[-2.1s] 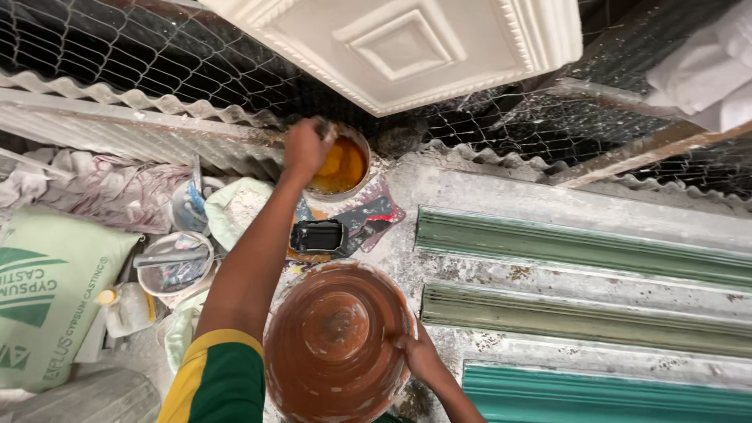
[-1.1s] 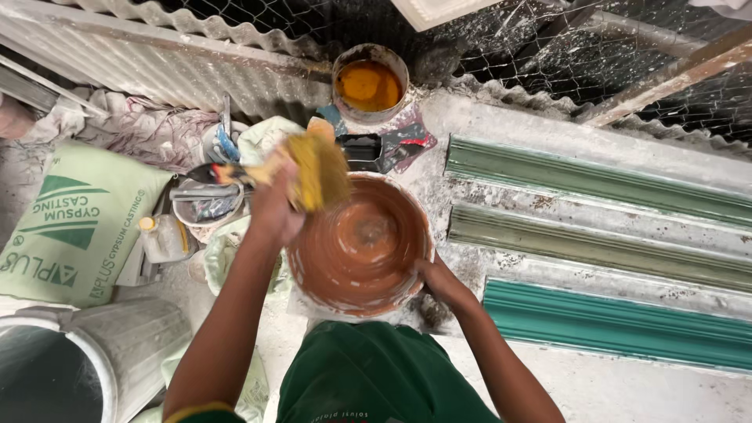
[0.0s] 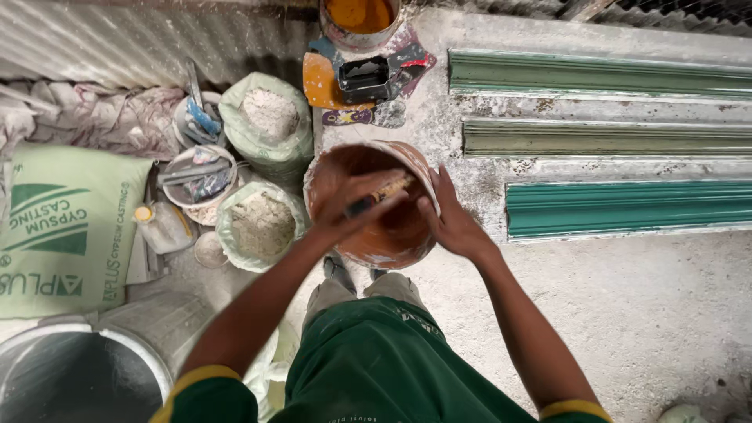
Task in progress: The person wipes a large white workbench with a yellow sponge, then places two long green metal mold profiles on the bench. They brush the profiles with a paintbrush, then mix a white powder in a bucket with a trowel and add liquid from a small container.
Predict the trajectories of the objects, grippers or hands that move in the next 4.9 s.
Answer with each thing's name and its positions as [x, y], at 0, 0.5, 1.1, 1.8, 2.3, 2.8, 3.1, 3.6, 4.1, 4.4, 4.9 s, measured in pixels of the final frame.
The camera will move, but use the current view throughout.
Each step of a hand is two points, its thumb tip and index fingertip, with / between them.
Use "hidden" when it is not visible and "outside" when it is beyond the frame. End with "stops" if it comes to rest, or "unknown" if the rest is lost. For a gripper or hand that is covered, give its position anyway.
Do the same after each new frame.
orange plastic bucket: [371, 204] [363, 184] [359, 194] [352, 182] [349, 175] [352, 177] [357, 183] [429, 229] [482, 312] [512, 323] [623, 383]
paintbrush with yellow bristles: [381, 195] [371, 191] [370, 197] [376, 170] [337, 175] [353, 177] [350, 155] [356, 13] outside [427, 12] hidden
left hand: [388, 199]/[390, 190] [405, 189]/[406, 184] [382, 181]/[385, 176] [356, 164]/[352, 166] [341, 174]/[347, 163] [337, 187]/[334, 177] [355, 153]/[357, 150] [358, 19]/[357, 19] [383, 3]/outside [504, 232]/[506, 232] outside
right hand: [420, 201]/[433, 166] [410, 149]/[406, 130] [369, 142]/[358, 123] [365, 121]/[360, 118] [355, 112]/[353, 111] [378, 110]/[365, 108] [390, 126]/[381, 117] [465, 255]/[474, 236] [497, 360]/[499, 344] [515, 379]/[513, 361] outside/[616, 418]

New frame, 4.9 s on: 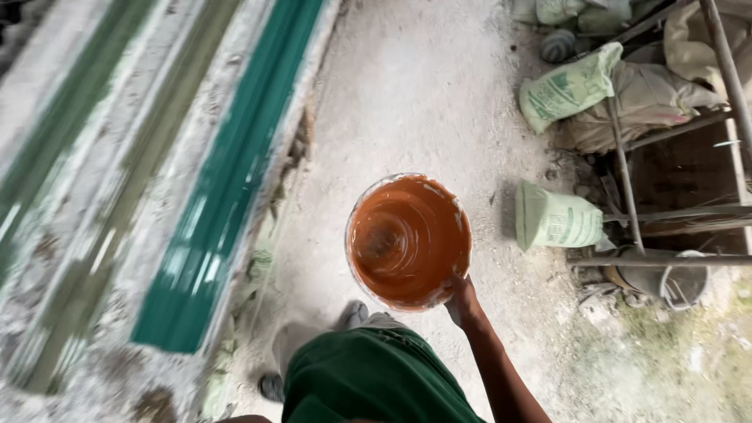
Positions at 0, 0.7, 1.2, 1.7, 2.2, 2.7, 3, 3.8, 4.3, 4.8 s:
orange plastic bucket: [408, 242] [468, 113] outside outside outside outside outside outside outside outside
left hand: [384, 364]/[400, 341] [475, 21]/[472, 31] outside outside outside outside outside outside outside outside
right hand: [444, 278]/[436, 264] [486, 145]/[482, 142] [511, 24]/[507, 22] outside outside outside outside outside outside outside

